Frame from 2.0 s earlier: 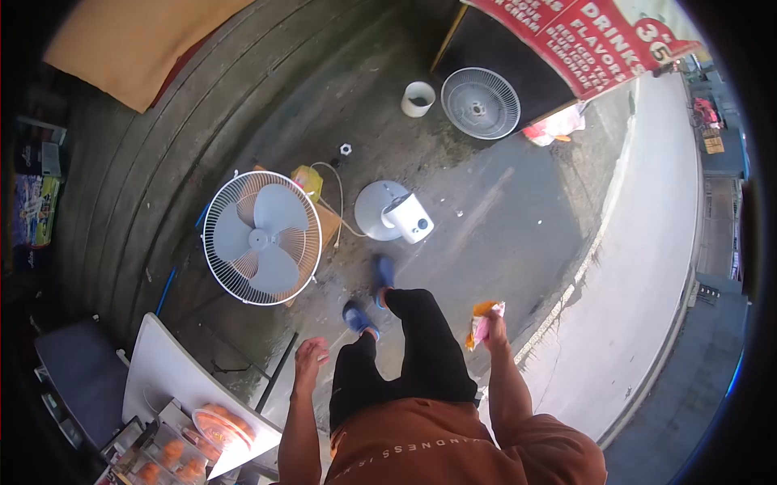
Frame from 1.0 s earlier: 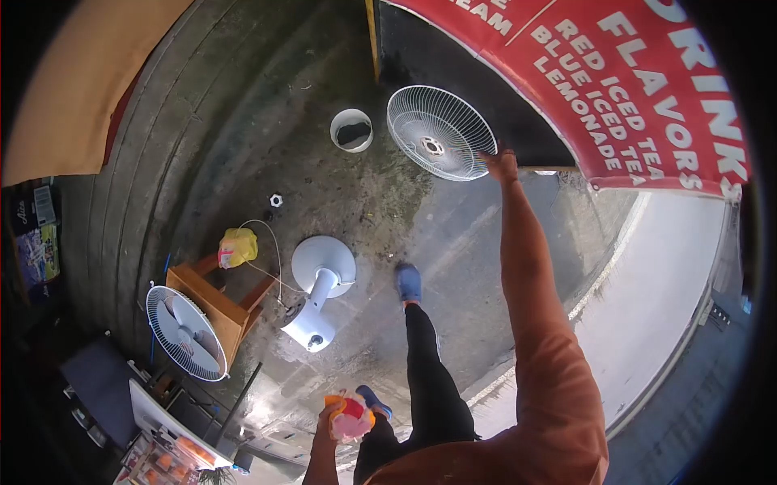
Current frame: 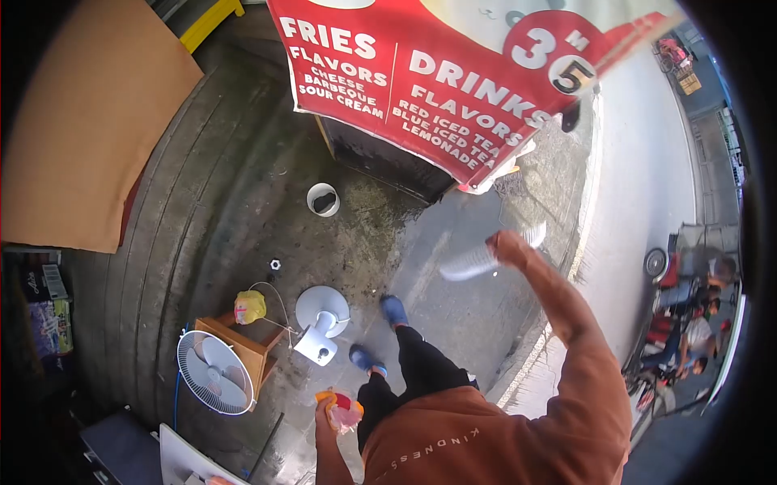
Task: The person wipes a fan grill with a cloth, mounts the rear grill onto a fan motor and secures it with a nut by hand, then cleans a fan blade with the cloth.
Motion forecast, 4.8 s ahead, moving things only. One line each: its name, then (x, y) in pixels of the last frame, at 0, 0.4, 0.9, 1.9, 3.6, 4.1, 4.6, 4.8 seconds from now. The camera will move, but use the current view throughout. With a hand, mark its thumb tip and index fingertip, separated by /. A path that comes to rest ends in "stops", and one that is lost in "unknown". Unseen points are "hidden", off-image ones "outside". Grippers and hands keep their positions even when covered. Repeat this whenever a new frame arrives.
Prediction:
white wire rear fan grill: (488, 255) (512, 266) (489, 237) outside hidden outside outside outside
orange, pink and white cloth: (341, 411) (320, 422) (339, 453) outside hidden outside outside outside
left hand: (328, 399)/(331, 391) (308, 413)/(311, 404) (325, 444)/(326, 439) outside unknown
right hand: (494, 248)/(490, 250) (525, 272)/(523, 273) (510, 223)/(510, 227) outside unknown

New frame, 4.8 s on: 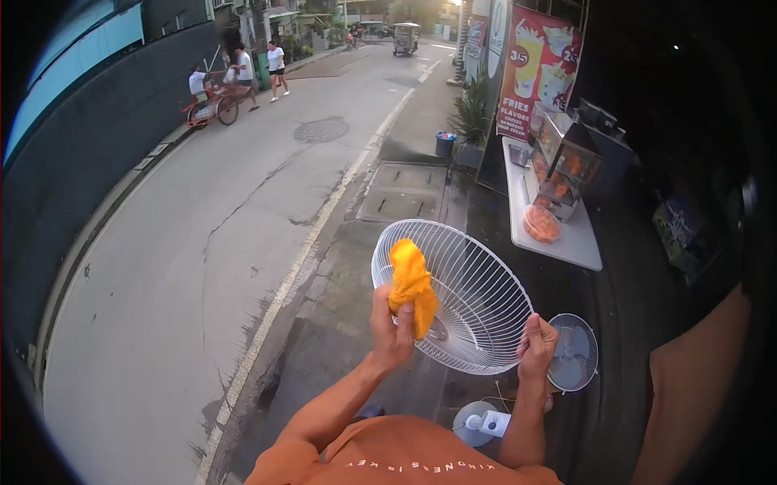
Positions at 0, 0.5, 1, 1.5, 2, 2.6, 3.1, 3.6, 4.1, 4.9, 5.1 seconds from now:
white wire rear fan grill: (454, 298) (506, 357) (489, 325) (426, 329) (417, 323) (467, 252) (485, 239) (510, 258) (498, 283) (471, 329) (460, 309)
orange, pink and white cloth: (412, 286) (469, 353) (503, 306) (477, 290) (438, 306) (461, 298) (454, 297) (482, 276) (493, 277) (502, 265) (539, 276)
left hand: (409, 303)/(400, 277) (475, 342)/(488, 336) (497, 315)/(496, 296) (448, 302)/(439, 280) (425, 295)/(424, 302) (441, 258)/(438, 282) (422, 234)/(432, 259) (453, 276)/(452, 259) (426, 274)/(435, 285) (411, 292)/(405, 316) (353, 275)/(364, 300)
right hand: (535, 314)/(525, 342) (571, 320)/(573, 343) (534, 301)/(544, 287) (494, 289)/(500, 281) (447, 306)/(466, 288) (457, 313)/(465, 283) (447, 316)/(467, 282) (458, 302)/(481, 259) (468, 292)/(500, 249) (519, 239)/(515, 246) (553, 249)/(535, 269)

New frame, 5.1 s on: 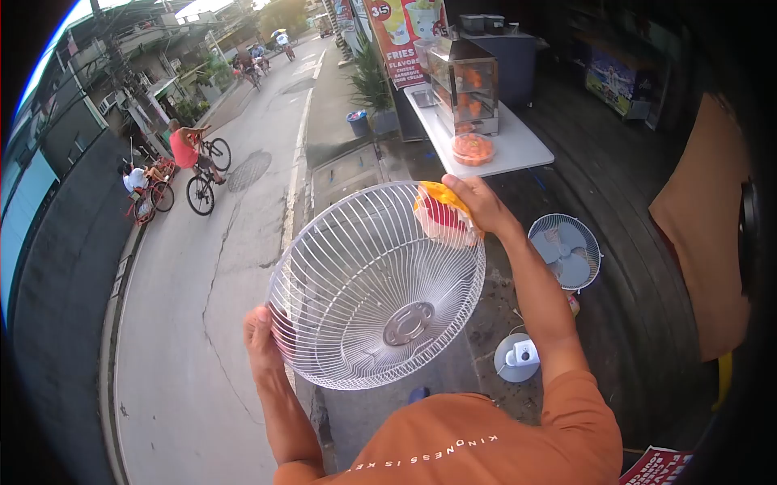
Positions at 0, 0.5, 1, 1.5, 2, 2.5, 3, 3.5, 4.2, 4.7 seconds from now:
white wire rear fan grill: (378, 287) (399, 271) (398, 255) (386, 247) (381, 244) (375, 240) (363, 238) (367, 242) (369, 235) (360, 237)
orange, pink and white cloth: (446, 213) (454, 195) (456, 167) (447, 161) (452, 202) (386, 250) (456, 228) (458, 252) (365, 274) (436, 261)
left hand: (260, 308)/(286, 322) (289, 280)/(315, 279) (283, 280)/(308, 271) (275, 287)/(300, 276) (276, 290)/(293, 313) (279, 288)/(299, 310) (273, 295)/(289, 314) (275, 293)/(292, 312) (281, 283)/(304, 298) (273, 292)/(296, 310)
right hand: (442, 180)/(441, 208) (457, 200)/(467, 177) (463, 178)/(466, 149) (460, 169)/(462, 149) (460, 226)/(459, 188) (388, 259)/(390, 222) (475, 215)/(469, 205) (456, 276)/(454, 263) (351, 301)/(349, 264) (415, 295)/(415, 277)

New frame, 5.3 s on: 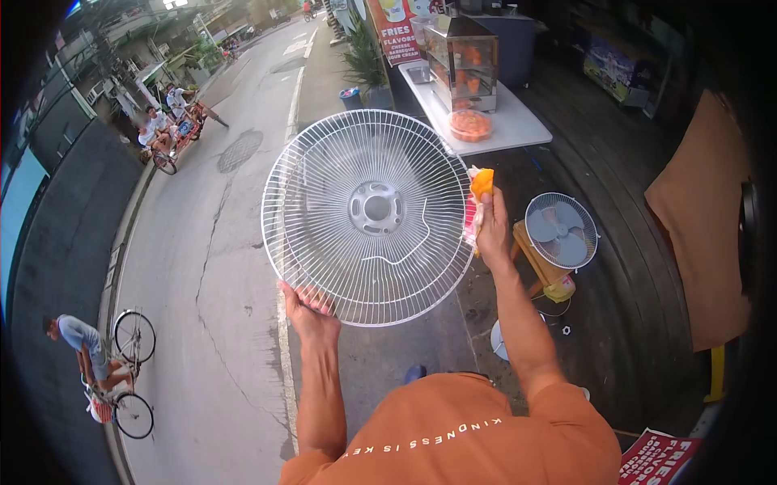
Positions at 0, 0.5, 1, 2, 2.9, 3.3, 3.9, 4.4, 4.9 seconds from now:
white wire rear fan grill: (369, 216) (393, 216) (397, 242) (415, 230) (411, 167) (418, 128) (404, 96) (383, 89) (358, 92)
orange, pink and white cloth: (478, 204) (472, 230) (443, 231) (407, 172) (466, 136) (449, 78) (362, 80) (354, 93) (387, 117)
left hand: (277, 282)/(300, 301) (320, 277)/(344, 280) (344, 292)/(343, 264) (367, 293)/(360, 250) (372, 226)/(356, 199) (398, 176)/(380, 157) (376, 112)/(372, 115) (344, 104)/(357, 108) (324, 107)/(331, 108)
right hand: (486, 193)/(475, 186) (461, 226)/(467, 223) (444, 238)/(446, 219) (397, 190)/(404, 156) (468, 150)/(464, 132) (451, 80)/(460, 69) (369, 91)/(364, 78) (358, 105)/(351, 94) (389, 125)/(387, 115)

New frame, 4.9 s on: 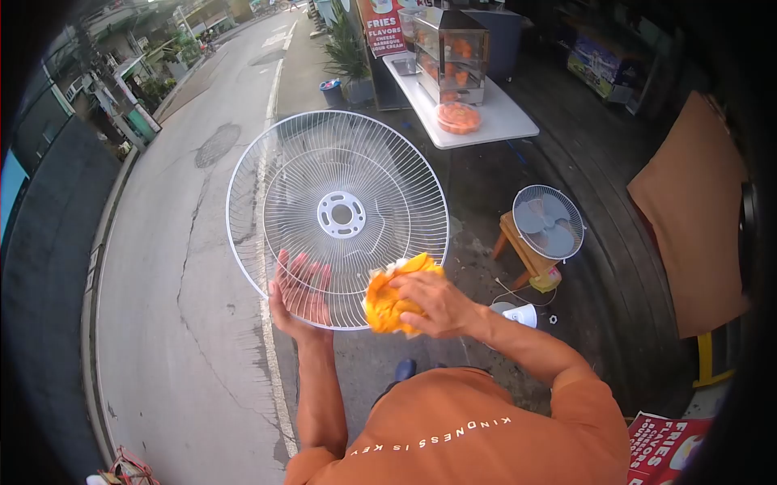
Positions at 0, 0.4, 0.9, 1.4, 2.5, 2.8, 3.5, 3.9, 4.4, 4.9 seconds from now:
white wire rear fan grill: (339, 218) (373, 251) (387, 302) (344, 213) (346, 245) (325, 199) (359, 263) (366, 239) (380, 242) (405, 250)
orange, pink and white cloth: (401, 295) (383, 262) (396, 252) (443, 251) (461, 219) (425, 231) (380, 304) (393, 224) (354, 278) (533, 288)
left hand: (270, 283)/(287, 254) (294, 266)/(320, 265) (300, 258)/(301, 298) (265, 297)/(284, 285) (221, 267)/(245, 268) (290, 283)/(307, 274) (312, 308)/(326, 292) (355, 335)/(331, 278) (347, 331)/(337, 283) (344, 322)/(349, 277)
right hand: (405, 313)/(401, 291) (400, 270)/(400, 251) (411, 238)/(407, 231) (462, 240)/(444, 229) (482, 203)/(457, 198) (454, 231)/(430, 215) (395, 304)/(392, 289) (392, 249)/(392, 238) (383, 303)/(359, 285) (556, 267)/(544, 277)

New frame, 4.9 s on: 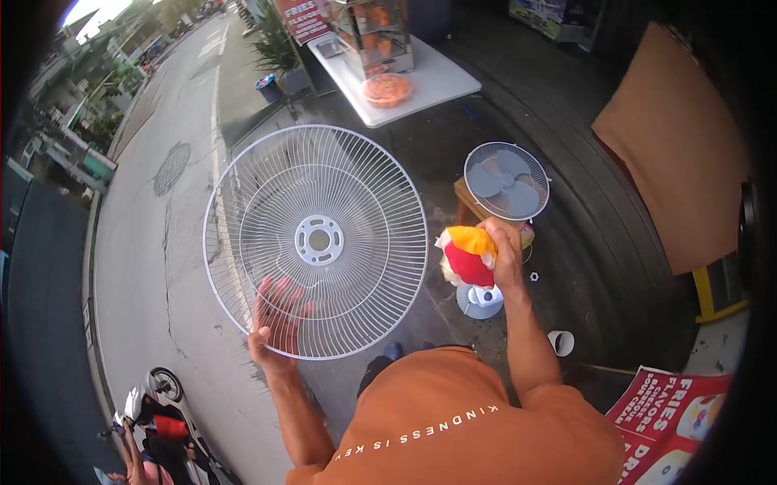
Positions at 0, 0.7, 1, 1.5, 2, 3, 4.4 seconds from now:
white wire rear fan grill: (317, 241) (473, 236) (488, 266) (549, 296) (583, 285) (553, 268) (551, 266)
orange, pink and white cloth: (469, 255) (515, 270) (520, 309) (588, 334) (569, 334) (556, 303) (554, 293)
left hand: (265, 328)/(270, 280) (429, 253)/(445, 221) (455, 263)/(479, 246) (512, 279)/(530, 261) (553, 323)/(554, 296) (492, 308)/(487, 309) (503, 303)/(501, 277)
right hand: (491, 227)/(480, 240) (497, 258)/(522, 228) (519, 287)/(529, 288) (593, 316)/(598, 312) (572, 299)/(566, 302) (551, 291)/(550, 290) (556, 285)/(554, 286)

